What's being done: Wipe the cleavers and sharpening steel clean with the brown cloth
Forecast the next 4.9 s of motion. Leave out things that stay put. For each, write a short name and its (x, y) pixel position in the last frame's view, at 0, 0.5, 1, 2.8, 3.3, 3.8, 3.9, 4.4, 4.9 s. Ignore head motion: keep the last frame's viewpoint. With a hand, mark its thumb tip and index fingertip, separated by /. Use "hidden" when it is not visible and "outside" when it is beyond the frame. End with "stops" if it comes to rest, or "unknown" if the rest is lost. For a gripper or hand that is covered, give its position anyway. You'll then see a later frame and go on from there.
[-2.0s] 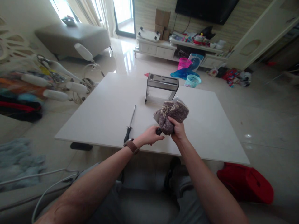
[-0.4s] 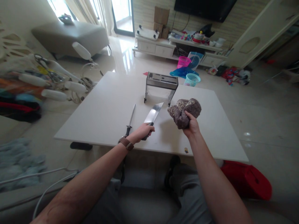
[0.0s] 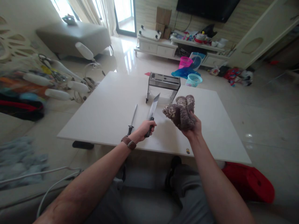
steel cleaver with black handle: (153, 109) (151, 107) (157, 110) (174, 108) (165, 112) (155, 110) (161, 111) (146, 108) (145, 106)
brown patterned cloth: (181, 113) (181, 119) (174, 127) stops
sharpening steel with black handle: (133, 121) (133, 121) (133, 121) hidden (126, 106) (135, 113) (124, 104) (143, 116) (140, 116)
left hand: (157, 125)/(153, 125) (153, 125)/(149, 124) (160, 132)/(159, 131) unknown
right hand: (188, 110)/(185, 107) (189, 115)/(183, 113) (164, 121)/(162, 126) (179, 121)/(182, 123) (171, 124)/(174, 126) (165, 125)/(166, 126) (169, 125)/(169, 127) (158, 127)/(157, 127) (155, 124)/(154, 124)

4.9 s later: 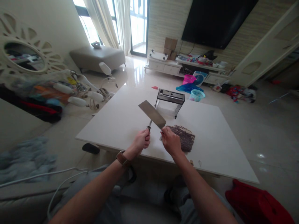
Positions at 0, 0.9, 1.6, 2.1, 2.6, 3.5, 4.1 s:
steel cleaver with black handle: (153, 116) (185, 104) (185, 88) (185, 88) (182, 93) (175, 106) (175, 106)
sharpening steel with black handle: (150, 124) (135, 106) (134, 105) (133, 104) (134, 107) (144, 104) (158, 95)
left hand: (150, 126)/(147, 133) (139, 114)/(138, 121) (139, 112)/(139, 119) (137, 112)/(136, 119) (140, 115)/(140, 118) (144, 116)/(144, 115) (151, 101)/(150, 100)
right hand: (161, 133)/(161, 132) (197, 111)/(201, 110) (201, 91)/(204, 92) (201, 86)/(205, 85) (195, 88)/(194, 86) (182, 132)/(183, 129) (174, 137)/(173, 134)

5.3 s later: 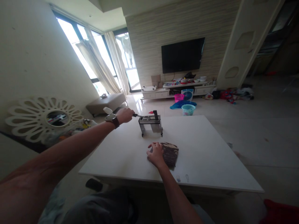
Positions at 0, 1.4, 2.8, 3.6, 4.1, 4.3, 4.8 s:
sharpening steel with black handle: (138, 116) (147, 109) (149, 119) stops
left hand: (131, 116)/(132, 116) (148, 103)/(144, 98) (152, 151)/(157, 144) (151, 150)/(152, 153) (155, 154)/(157, 155) (157, 155)/(160, 153) (156, 157)/(160, 155)
right hand: (149, 152)/(148, 149) (147, 154)/(147, 151) (146, 148)/(147, 143) (145, 148)/(143, 147) (148, 149)/(148, 150) stops

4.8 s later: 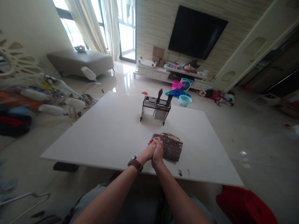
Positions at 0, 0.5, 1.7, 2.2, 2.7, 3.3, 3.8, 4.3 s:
steel cleaver with black handle: (161, 113) (161, 113) (161, 113) (161, 113) (161, 113) (168, 98) (175, 94) (147, 190)

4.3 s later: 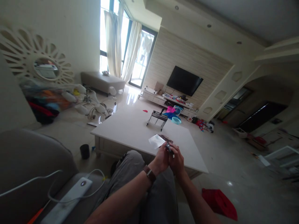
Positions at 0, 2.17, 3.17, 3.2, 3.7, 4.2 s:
steel cleaver with black handle: (157, 142) (153, 130) (168, 134) (168, 134) (163, 140) (167, 135)
left hand: (168, 142)/(175, 147) (154, 143)/(152, 143) (159, 148)/(159, 148) (159, 148)/(159, 149) (158, 150)/(157, 149) (157, 151)/(157, 151)
right hand: (170, 152)/(168, 148) (165, 140)/(165, 140) (163, 137)/(164, 137) (164, 137)/(164, 137) (168, 135)/(168, 135) (163, 137)/(163, 137)

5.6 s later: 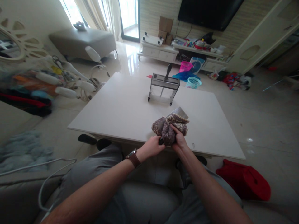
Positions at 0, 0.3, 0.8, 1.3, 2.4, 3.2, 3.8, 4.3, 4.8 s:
steel cleaver with black handle: (178, 114) (177, 114) (177, 115) (177, 115) (177, 115) (177, 114) (177, 114) (172, 121) (160, 123)
brown patterned cloth: (169, 128) (169, 128) (169, 129) (169, 128) (169, 129) (169, 128) (169, 129) (191, 119) (181, 127)
left hand: (164, 145)/(165, 145) (164, 145)/(165, 145) (165, 146)/(165, 145) (164, 146)/(165, 145) (164, 145)/(165, 144) (163, 145)/(165, 144) (163, 145)/(164, 144) (158, 139)/(157, 140) (142, 130)/(143, 132)
right hand: (169, 124)/(169, 123) (169, 125)/(168, 124) (169, 125)/(168, 124) (169, 125)/(168, 124) (169, 125)/(168, 124) (169, 125)/(168, 124) (169, 125)/(168, 124) (187, 116)/(187, 114) (178, 126)/(179, 118)

